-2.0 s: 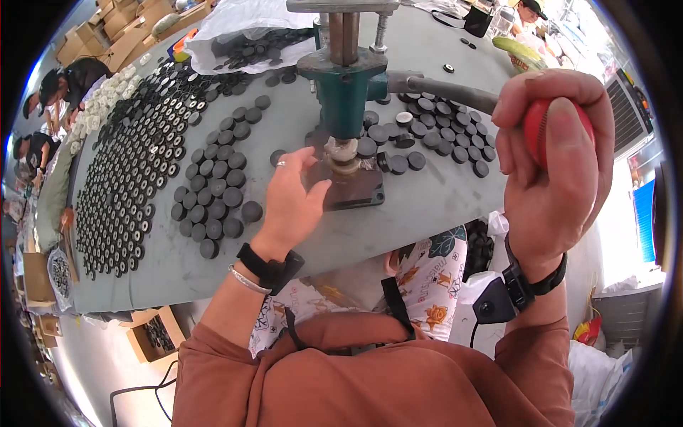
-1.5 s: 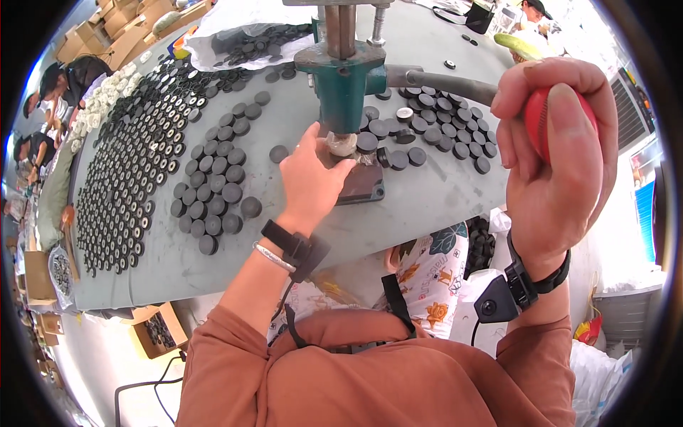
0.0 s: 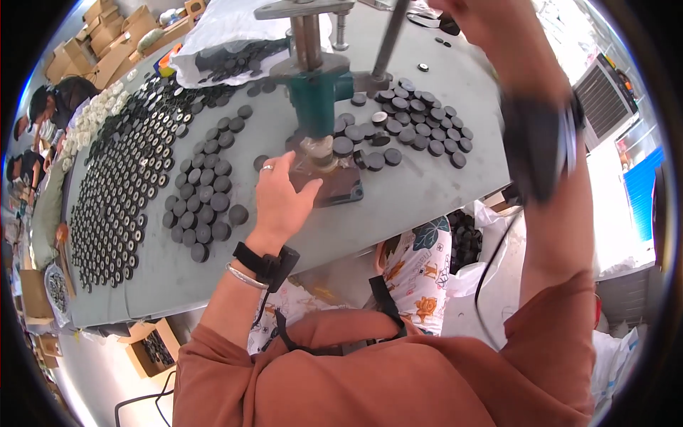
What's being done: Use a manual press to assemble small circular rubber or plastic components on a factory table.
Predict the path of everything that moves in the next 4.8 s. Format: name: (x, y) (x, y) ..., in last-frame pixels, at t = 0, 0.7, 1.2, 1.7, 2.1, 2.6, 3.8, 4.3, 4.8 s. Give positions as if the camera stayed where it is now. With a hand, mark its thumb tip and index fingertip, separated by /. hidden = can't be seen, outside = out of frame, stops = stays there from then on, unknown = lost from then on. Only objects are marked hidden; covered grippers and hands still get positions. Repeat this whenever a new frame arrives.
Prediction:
press lever with red knob: (393, 32) (367, 59) stops
black round wheel: (380, 140) (375, 139) (384, 174) (383, 187) (384, 214) (379, 215) (368, 216) (357, 220) (347, 220)
black round wheel: (360, 160) (360, 160) (360, 160) (360, 160) (360, 160) (360, 160) (360, 160) (370, 183) (369, 212)
black round wheel: hidden hidden hidden hidden hidden hidden (374, 134) (387, 190) (349, 217)
left hand: (311, 184)/(286, 156) (332, 210)/(341, 210) (359, 167)/(379, 171) (365, 179)/(381, 180) (381, 205)/(387, 200) (374, 203)/(384, 201) (361, 202)/(372, 202) (345, 202)/(359, 203) (333, 194)/(368, 187)
right hand: outside (381, 146)/(374, 130) (388, 183)/(388, 168) (386, 199)/(385, 186) (415, 151)/(418, 139) (351, 148)/(345, 126) (373, 145)/(375, 133) (375, 198)/(381, 183) (377, 171)/(376, 149)

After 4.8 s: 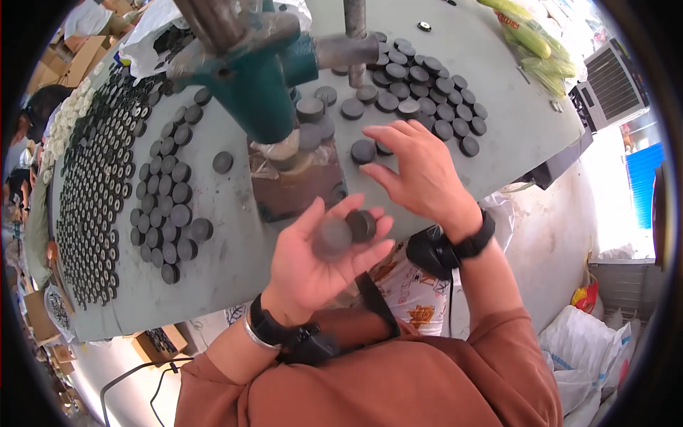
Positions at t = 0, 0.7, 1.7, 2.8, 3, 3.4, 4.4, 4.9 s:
black round wheel: (332, 237) (318, 238) (314, 236) (283, 254) (274, 254) hidden hidden hidden
black round wheel: (360, 225) (349, 221) (346, 220) (308, 231) (297, 229) hidden hidden hidden
black round wheel: (334, 232) (321, 227) (318, 224) (284, 236) (275, 235) hidden hidden hidden
black round wheel: (363, 152) (373, 183) (335, 248) (307, 258) (300, 257) hidden hidden hidden
black round wheel: (384, 147) (384, 147) (372, 168) (323, 256) (321, 254) hidden hidden hidden
handful of black wheels: hidden hidden hidden hidden hidden (248, 252) (130, 348) (149, 389)
left hand: (314, 200)/(359, 193) (297, 197)/(350, 190) (298, 200)/(344, 192) (261, 222)/(303, 200) (249, 218)/(288, 197) (209, 233)/(239, 216) (123, 358)/(116, 343) (144, 396)/(134, 384)
right hand: (372, 167)/(370, 138) (385, 197)/(372, 157) (377, 190)/(368, 141) (340, 270)/(330, 242) (334, 264)/(327, 239) (293, 258)/(286, 241) (185, 329)/(152, 312) (180, 308)/(146, 307)

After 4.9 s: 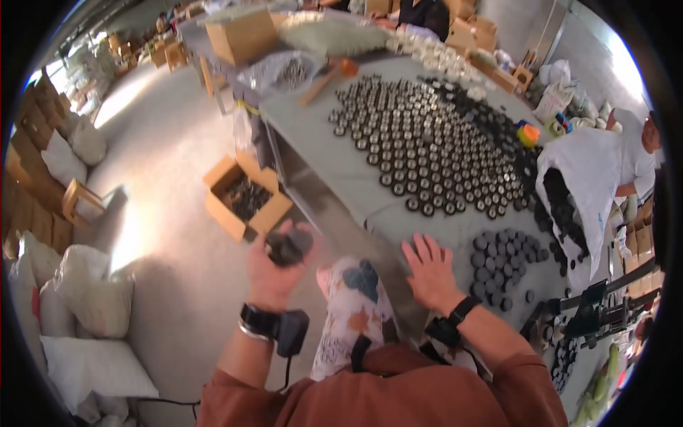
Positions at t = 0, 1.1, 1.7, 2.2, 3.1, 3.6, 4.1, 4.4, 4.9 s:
handful of black wheels: (287, 247) (340, 162) (343, 128) (324, 101) (369, 43) (366, 33) (368, 28) (371, 30) (374, 12)
left hand: (264, 232)/(287, 223) (317, 152)/(335, 145) (324, 124)/(342, 122) (310, 94)/(327, 97) (360, 35)/(374, 37) (356, 27)/(369, 29) (357, 24)/(369, 24) (362, 27)/(373, 25) (371, 15)/(372, 23)
right hand: (409, 282)/(404, 248) (411, 293)/(407, 260) (420, 300)/(417, 276) (417, 299)/(417, 275) (401, 291)/(401, 277) (429, 269)/(444, 268) (435, 267)/(446, 266) (433, 275)/(444, 276) (427, 282)/(447, 282)

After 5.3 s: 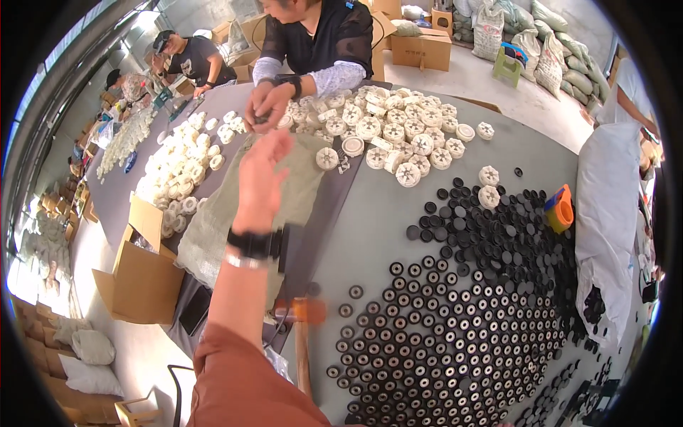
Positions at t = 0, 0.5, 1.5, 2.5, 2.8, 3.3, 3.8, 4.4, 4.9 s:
right hand: outside outside/(499, 419) outside/(503, 426) outside outside outside outside outside outside

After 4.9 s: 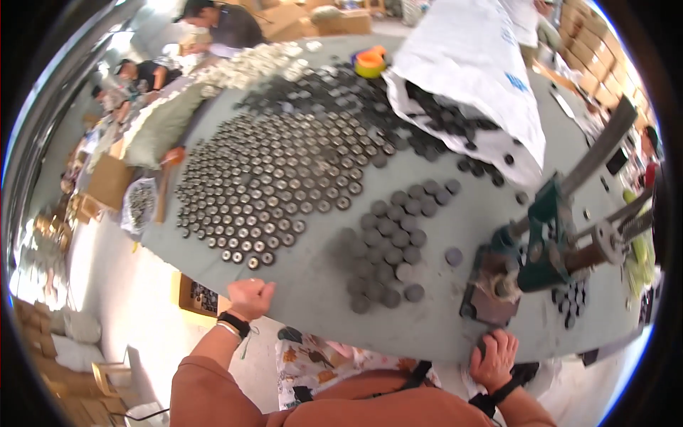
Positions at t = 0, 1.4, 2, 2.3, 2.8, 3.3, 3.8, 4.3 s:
handful of black wheels: hidden hidden hidden hidden (227, 74) (227, 74) (227, 74) (240, 94)
cluster of black wheels: hidden (529, 278) (545, 262) hidden hidden hidden hidden hidden
left hand: (270, 285)/(258, 297) (248, 267)/(232, 281) (247, 269)/(233, 282) (264, 273)/(254, 285) (194, 156)/(213, 157) (212, 113)/(231, 117) (212, 94)/(226, 96) (224, 87)/(237, 84)
right hand: (477, 353)/(486, 338) (513, 293)/(506, 265) (538, 257)/(546, 245) (522, 319)/(529, 310) (317, 145)/(312, 156) (269, 76)/(272, 97) (262, 80)/(246, 89) (265, 80)/(252, 85)

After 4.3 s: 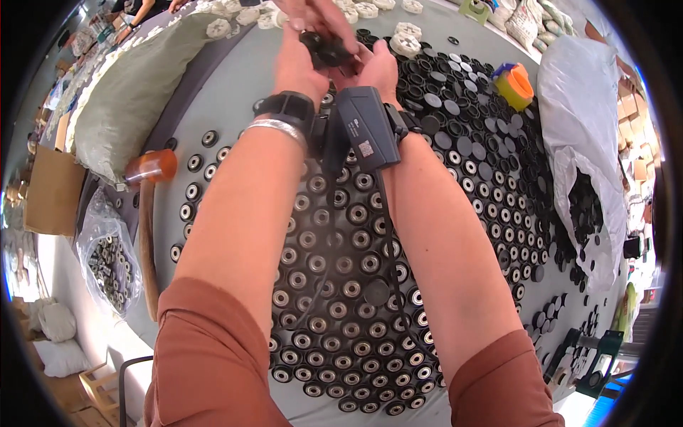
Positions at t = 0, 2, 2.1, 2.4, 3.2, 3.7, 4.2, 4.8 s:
handful of black wheels: (327, 50) (597, 328) (597, 325) (600, 339) hidden hidden hidden hidden
black round wheel: (549, 364) (549, 364) (549, 364) (549, 364) (549, 364) (548, 361) (446, 366) (457, 351)
left hand: (284, 23)/(310, 24) (458, 402)/(452, 389) (458, 403)/(451, 390) (449, 402)/(443, 389) (522, 386)/(532, 378) (548, 360)/(547, 353) (448, 375)/(439, 363) (507, 404)/(514, 399)
right hand: (383, 39)/(345, 37) (595, 326)/(600, 318) (594, 322)/(598, 314) (582, 353)/(588, 345) (573, 364)/(575, 367) (573, 361)/(575, 363) (557, 382)/(558, 384) unknown

